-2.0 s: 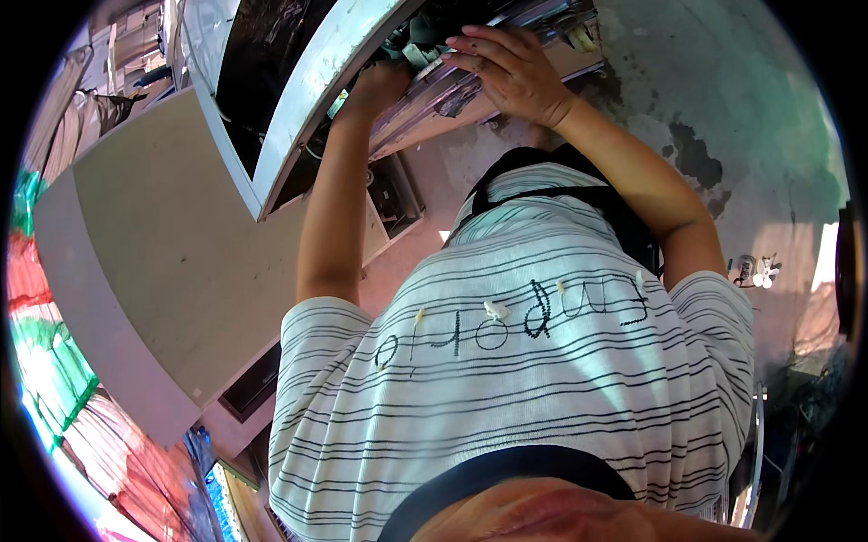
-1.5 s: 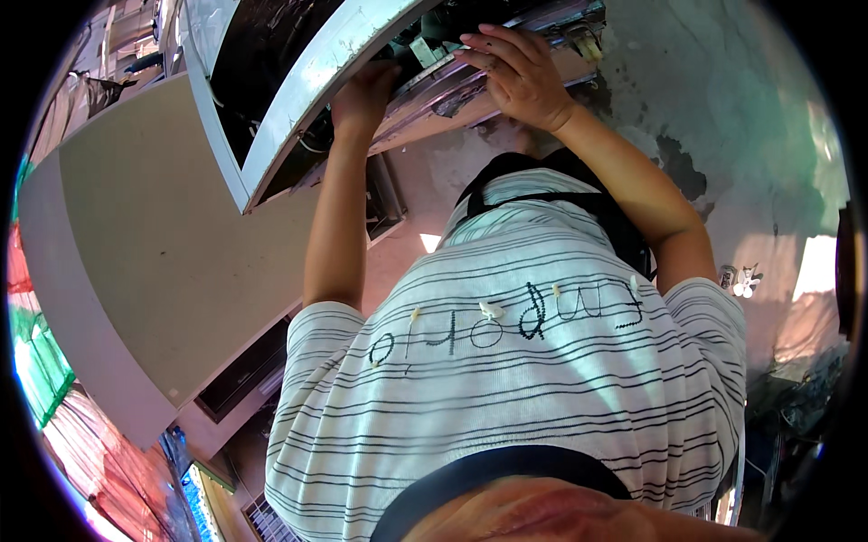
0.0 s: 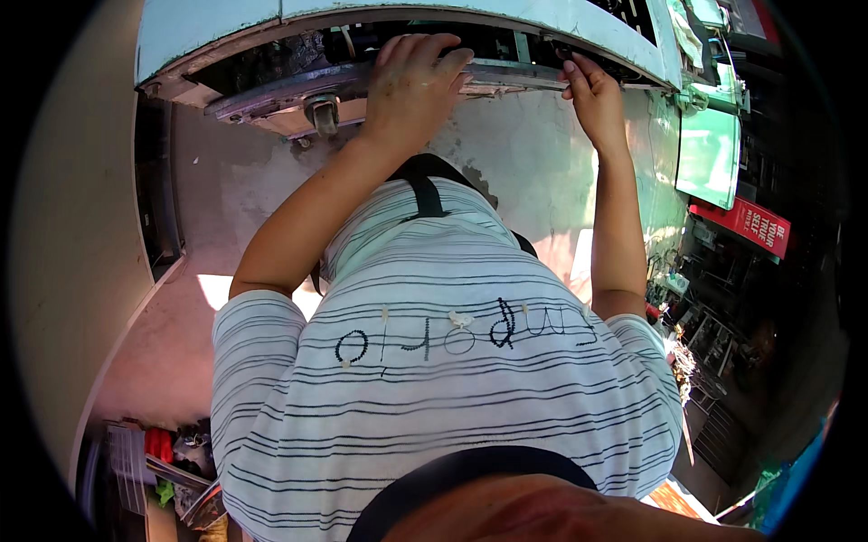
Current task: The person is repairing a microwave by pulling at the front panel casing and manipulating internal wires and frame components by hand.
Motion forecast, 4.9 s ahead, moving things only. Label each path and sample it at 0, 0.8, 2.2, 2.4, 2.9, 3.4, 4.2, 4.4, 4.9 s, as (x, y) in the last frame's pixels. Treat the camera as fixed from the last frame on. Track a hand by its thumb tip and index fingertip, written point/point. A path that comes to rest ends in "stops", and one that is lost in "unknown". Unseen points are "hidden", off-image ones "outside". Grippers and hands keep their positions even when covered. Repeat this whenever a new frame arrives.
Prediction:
small black fastener: hidden hidden hidden (554, 54) (531, 64) (512, 40) hidden hidden hidden
left hand: (459, 74)/(470, 57) (446, 76)/(471, 56) (451, 78)/(470, 57) (480, 89)/(491, 67) (531, 74)/(535, 85) (516, 41)/(506, 48) (480, 42)/(457, 36) (476, 35)/(455, 28) (438, 39)/(427, 22)
right hand: (567, 65)/(563, 54) (541, 48)/(548, 47) (552, 43)/(548, 38) (563, 60)/(559, 50) (541, 94)/(530, 89) (572, 103)/(559, 95) (591, 102)/(579, 94) (592, 104)/(580, 94) (584, 104)/(577, 91)

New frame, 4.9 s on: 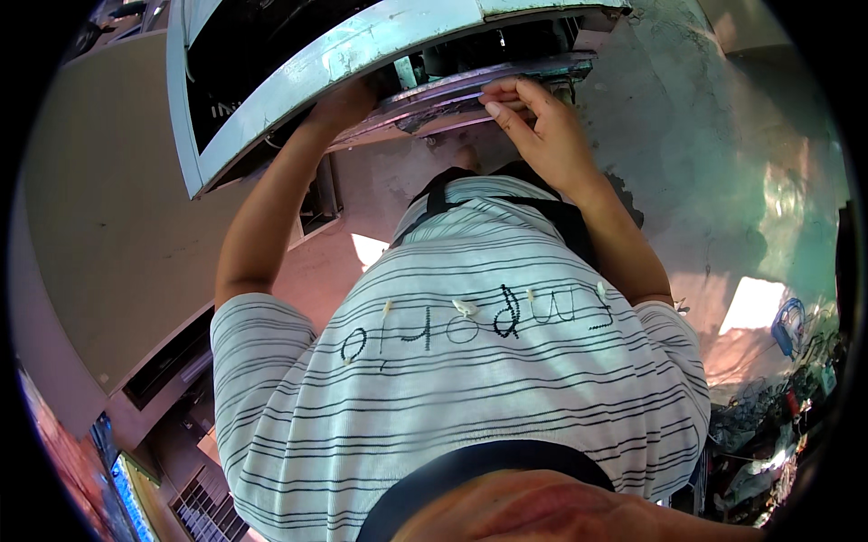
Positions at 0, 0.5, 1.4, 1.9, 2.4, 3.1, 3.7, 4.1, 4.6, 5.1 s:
left hand: (383, 79)/(381, 62) (375, 77)/(372, 66) (375, 93)/(379, 76) (368, 84)/(372, 75) (364, 87)/(372, 87) (373, 77)/(376, 71) (370, 81)/(373, 71) (377, 77)/(374, 70) (365, 90)/(372, 83) (370, 78)/(371, 71)
right hand: (493, 109)/(492, 92) (479, 130)/(474, 113) (399, 132)/(390, 99) (406, 127)/(377, 101) (419, 137)/(378, 102) (413, 129)/(376, 105) (416, 134)/(374, 104) (451, 153)/(378, 106) (418, 136)/(375, 105) (412, 127)/(378, 105)

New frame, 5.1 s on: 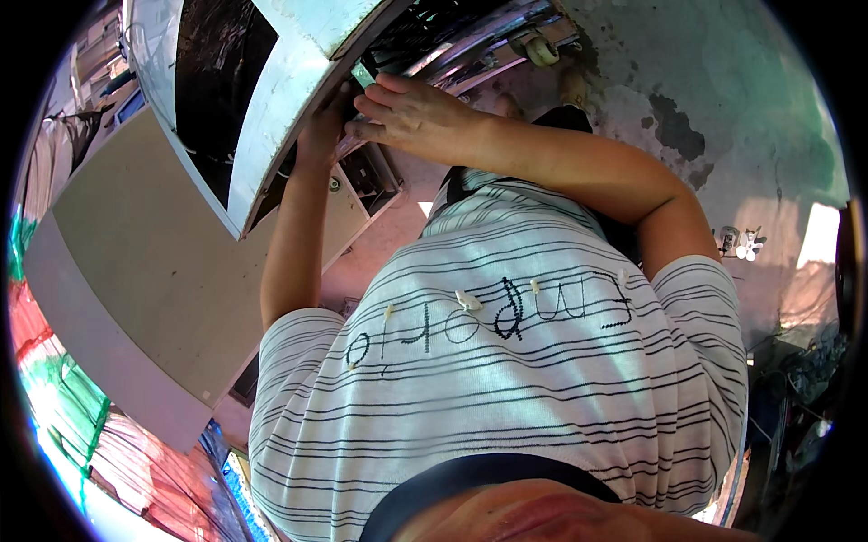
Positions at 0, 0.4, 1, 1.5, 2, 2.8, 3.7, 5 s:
left hand: (346, 88)/(348, 77) (348, 87)/(350, 76) (354, 84)/(362, 86) (351, 85)/(358, 86) (356, 87)/(365, 85) (356, 86)/(368, 79) (353, 86)/(360, 84) (358, 82)/(359, 74)

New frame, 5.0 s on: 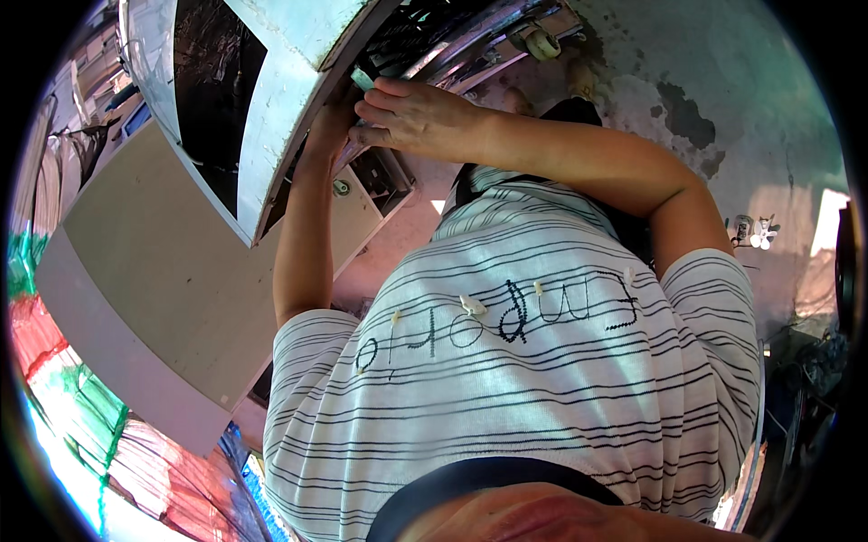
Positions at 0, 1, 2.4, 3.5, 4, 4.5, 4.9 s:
left hand: (361, 86)/(361, 78) (357, 97)/(363, 96) (354, 94)/(359, 83) (351, 90)/(361, 88) (358, 94)/(359, 91) (354, 86)/(349, 79) (358, 79)/(353, 62)

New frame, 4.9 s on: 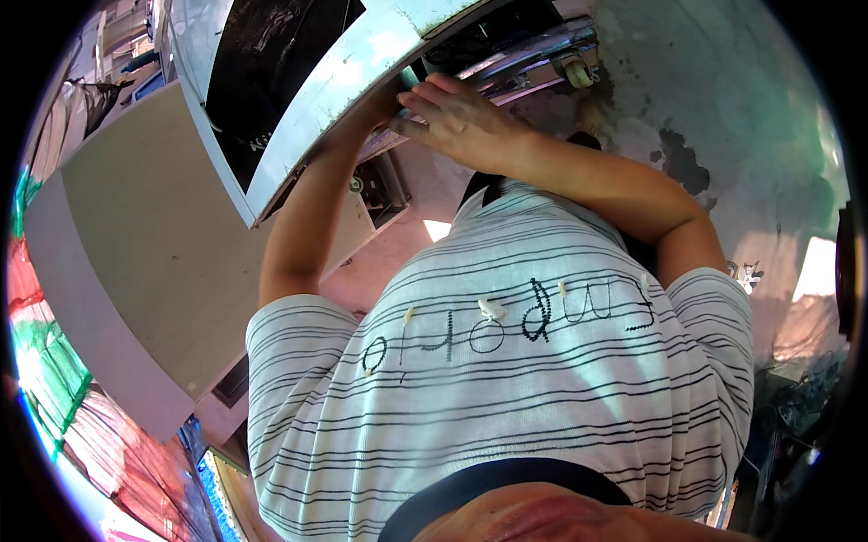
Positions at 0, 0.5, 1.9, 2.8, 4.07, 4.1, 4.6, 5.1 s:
right hand: (433, 127)/(399, 114) (452, 129)/(429, 76) (399, 50)/(410, 53) (380, 35)/(396, 42) (375, 37)/(391, 44) (375, 39)/(391, 45) (376, 45)/(392, 52) (373, 45)/(389, 52)

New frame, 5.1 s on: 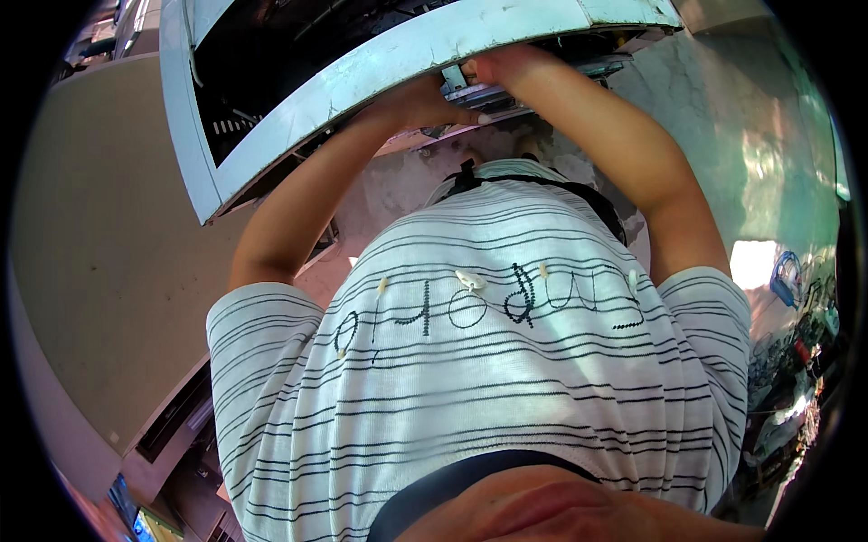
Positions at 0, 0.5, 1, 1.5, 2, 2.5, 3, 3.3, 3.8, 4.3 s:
left hand: (488, 129)/(452, 87) (481, 107)/(463, 58) (449, 80)/(442, 67) (446, 70)/(442, 60) (448, 70)/(441, 63) (417, 86)/(416, 80) (399, 81)/(393, 78) (398, 87)/(386, 85) (400, 91)/(388, 84) (398, 88)/(394, 79)
right hand: (437, 30)/(437, 45) (436, 28)/(435, 43) (425, 22)/(425, 36) (416, 26)/(418, 41) (405, 41)/(414, 50) (485, 119)/(467, 88) (420, 132)/(425, 67) (405, 121)/(419, 52) (435, 102)/(429, 57) (450, 109)/(444, 75)

